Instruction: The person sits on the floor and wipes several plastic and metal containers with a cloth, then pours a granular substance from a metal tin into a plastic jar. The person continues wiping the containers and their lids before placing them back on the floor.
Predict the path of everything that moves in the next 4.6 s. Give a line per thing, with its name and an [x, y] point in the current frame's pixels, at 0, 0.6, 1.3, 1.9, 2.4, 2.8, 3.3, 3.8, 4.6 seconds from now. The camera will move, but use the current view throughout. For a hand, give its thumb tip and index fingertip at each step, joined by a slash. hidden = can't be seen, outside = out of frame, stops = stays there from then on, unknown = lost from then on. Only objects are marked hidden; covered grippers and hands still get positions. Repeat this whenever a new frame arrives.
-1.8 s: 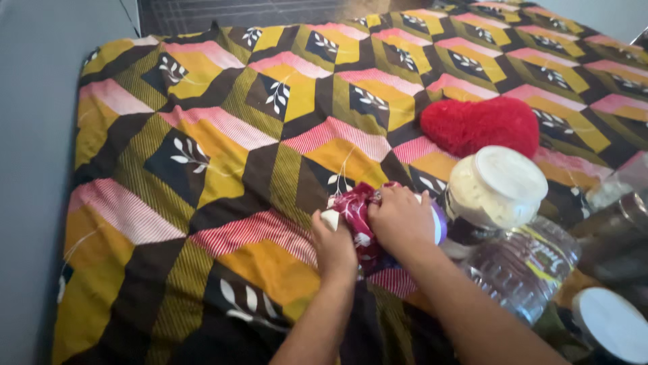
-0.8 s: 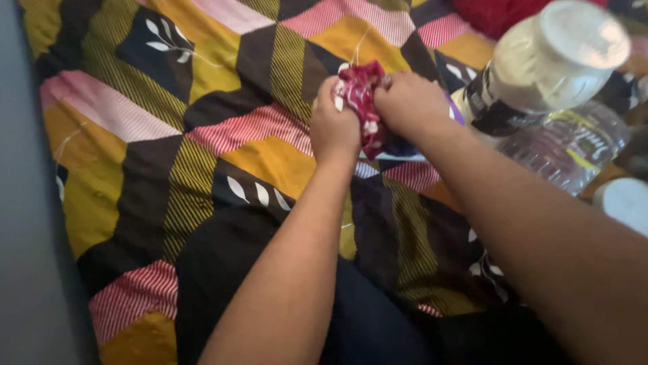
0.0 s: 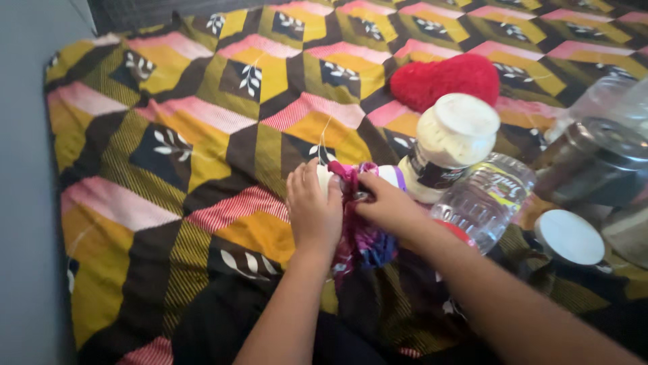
magenta floral cloth: [359, 225] [390, 193] [377, 119] [513, 113] [498, 68] [475, 66] [495, 174] [474, 157] [467, 159]
white jar with purple lid: [362, 180] [332, 186] [322, 138] [339, 146] stops
cream-filled jar with black label: [449, 147] [449, 147] [449, 147] [454, 166] [450, 131] [439, 109] [434, 95] stops
clear jar with red lid and yellow label: [482, 206] [482, 206] [503, 201] [496, 203] [489, 192] [486, 179] [506, 167] [489, 186] [457, 173]
left hand: [335, 178]/[315, 157] [384, 231]/[376, 195] [370, 143]/[366, 112] [518, 140]/[495, 83] [500, 94]/[484, 40] [467, 90]/[469, 51] [470, 205]/[484, 164] [472, 189]/[455, 153] [474, 180]/[451, 160]
right hand: [359, 205]/[361, 172] [538, 195]/[540, 201] [505, 202]/[529, 192] [497, 203]/[512, 199] [499, 195]/[514, 191] [496, 188]/[513, 181] [524, 181]/[570, 170] [488, 209]/[533, 188] [487, 205]/[512, 173]

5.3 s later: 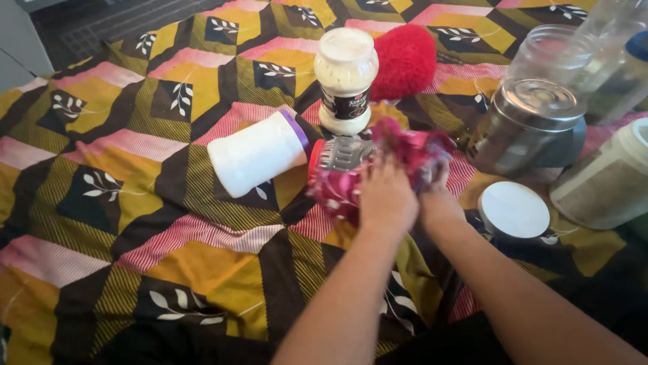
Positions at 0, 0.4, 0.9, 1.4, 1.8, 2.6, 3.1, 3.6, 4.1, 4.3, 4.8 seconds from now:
magenta floral cloth: [390, 160] [320, 131] [386, 154] [373, 163] [314, 154] [273, 181] [297, 200] [289, 198] [260, 185] [306, 215] [310, 161]
clear jar with red lid and yellow label: [359, 160] [377, 171] [370, 151] [362, 151] [372, 175] [378, 165] [372, 181] [394, 123] stops
round white lid: [513, 210] [513, 210] [513, 210] [513, 210] [513, 210] [513, 210] [513, 210] [513, 210] [513, 210] [510, 206] [458, 152]
left hand: [394, 177]/[386, 159] [319, 157]/[317, 139] [382, 174]/[384, 156] [398, 186]/[396, 168] [313, 182]/[316, 162] [277, 205]/[278, 213] [313, 222]/[310, 211] [302, 218]/[299, 221] [271, 204]/[273, 209] [305, 223]/[311, 215] [310, 169]/[320, 158]
right hand: [416, 201]/[431, 160] [406, 207]/[428, 156] [403, 210]/[416, 178] [412, 199]/[432, 167] [400, 212]/[425, 157] [428, 163]/[429, 164] [402, 225]/[405, 154] [493, 169]/[521, 144] [484, 212]/[518, 177] [480, 208]/[509, 178] [492, 133]/[450, 143]

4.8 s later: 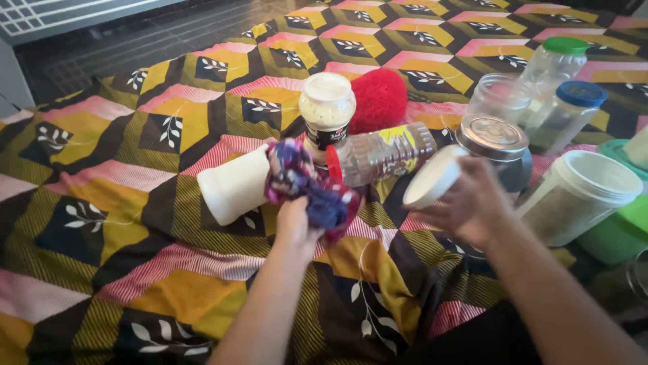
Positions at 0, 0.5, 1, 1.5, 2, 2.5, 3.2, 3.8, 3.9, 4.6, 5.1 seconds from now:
magenta floral cloth: [309, 190] [316, 217] [330, 193] [374, 201] [445, 170] [475, 189] [452, 191] [443, 230] [442, 227] [410, 187] [367, 168]
round white lid: [435, 177] [319, 199] [301, 196] [349, 164] [526, 171] [577, 144] [573, 182] [544, 186] [537, 181] [609, 164] [549, 182]
left hand: [309, 196]/[318, 187] [310, 213]/[311, 210] [326, 220]/[324, 194] [383, 198]/[379, 185] [418, 212]/[432, 183] [500, 113]/[481, 131] [439, 210]/[437, 191] [447, 161]/[446, 149] [438, 166]/[435, 158] [410, 115]/[398, 126] [358, 94]/[359, 106]
right hand: [462, 161]/[430, 170] [355, 191]/[326, 203] [342, 182]/[317, 194] [388, 157]/[359, 167] [507, 130]/[444, 123] [510, 128]/[475, 114] [525, 134]/[448, 142] [510, 137]/[463, 136] [511, 139]/[463, 136] [524, 140]/[497, 126] [489, 157]/[457, 151]

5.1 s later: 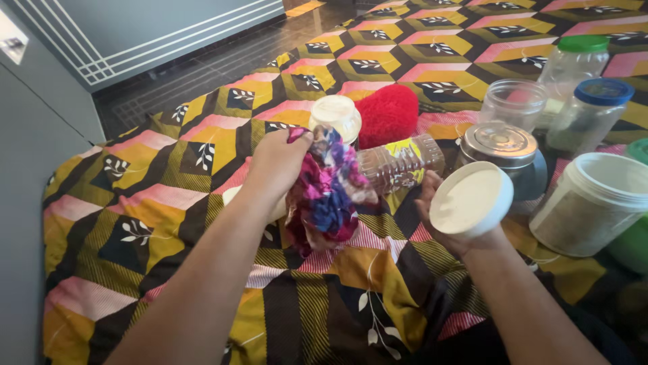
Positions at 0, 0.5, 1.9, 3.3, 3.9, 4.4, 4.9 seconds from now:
magenta floral cloth: [326, 193] [304, 238] [316, 197] [328, 245] [337, 266] stops
round white lid: [471, 200] [417, 201] [419, 210] [419, 213] [420, 212] [411, 215] [410, 215]
left hand: [309, 130]/[316, 139] [254, 174]/[249, 166] [223, 105]/[235, 109] [249, 213]/[244, 200] [331, 211]/[325, 196] [339, 210]/[335, 195] [334, 205]/[333, 202]
right hand: [456, 172]/[423, 169] [449, 180]/[432, 180] [438, 179]/[426, 183] [432, 179]/[427, 185] [441, 178]/[431, 180] [427, 180]/[417, 185] [427, 182]/[418, 186]

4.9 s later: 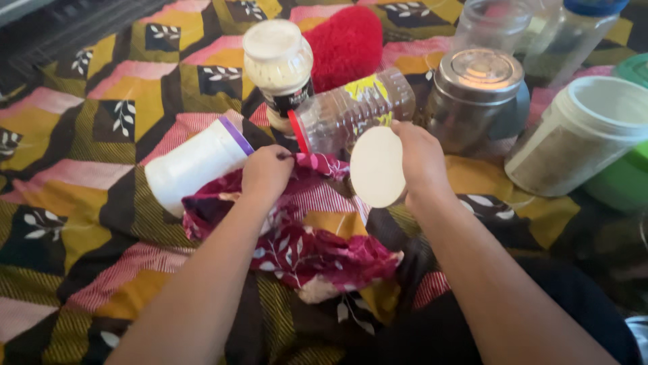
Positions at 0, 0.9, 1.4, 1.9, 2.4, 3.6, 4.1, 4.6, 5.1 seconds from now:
magenta floral cloth: [299, 228] [309, 204] [313, 192] [325, 219] [359, 224] [359, 228] [334, 218] [314, 212] [325, 219]
round white lid: [379, 166] [411, 139] [419, 138] [433, 122] [420, 145] [422, 135] [429, 116] [407, 131] [409, 132]
left hand: [292, 160]/[291, 157] [452, 196]/[449, 154] [450, 119]/[433, 61] [480, 211]/[477, 155] [447, 97]/[435, 51] [424, 112]/[431, 76] [473, 189]/[477, 144] [449, 127]/[439, 85] [467, 203]/[473, 147]
right hand: [398, 125]/[388, 131] [448, 115]/[410, 113] [448, 105]/[418, 88] [474, 102]/[441, 96] [450, 104]/[415, 92] [461, 101]/[430, 85] [489, 92]/[461, 85] [449, 111]/[419, 96] [467, 101]/[434, 101]

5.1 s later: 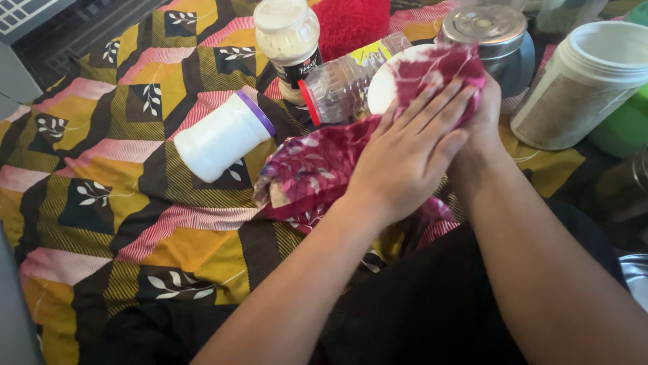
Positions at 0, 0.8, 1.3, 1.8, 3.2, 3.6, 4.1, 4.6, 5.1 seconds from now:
magenta floral cloth: [334, 162] [321, 160] [319, 135] [334, 171] [335, 170] [323, 159] [352, 186] [329, 169] [324, 168]
round white lid: [413, 85] [414, 90] [396, 113] [432, 74] [423, 80] [404, 92] [419, 80] [438, 64] [415, 73]
left hand: [462, 138]/[468, 87] [443, 59]/[390, 27] [449, 44]/outside [392, 65]/[374, 61] [323, 88]/[315, 68] [426, 107]/[430, 103] [436, 108]/[407, 60] [491, 109]/[444, 122] [442, 111]/[434, 84]
right hand: [469, 51]/[436, 52] [449, 54]/[406, 43] [429, 59]/[391, 49] [473, 32]/[441, 25] [455, 32]/[422, 21] [440, 32]/[416, 45] [454, 29]/[418, 32] [452, 42]/[450, 14] [469, 29]/[430, 15]

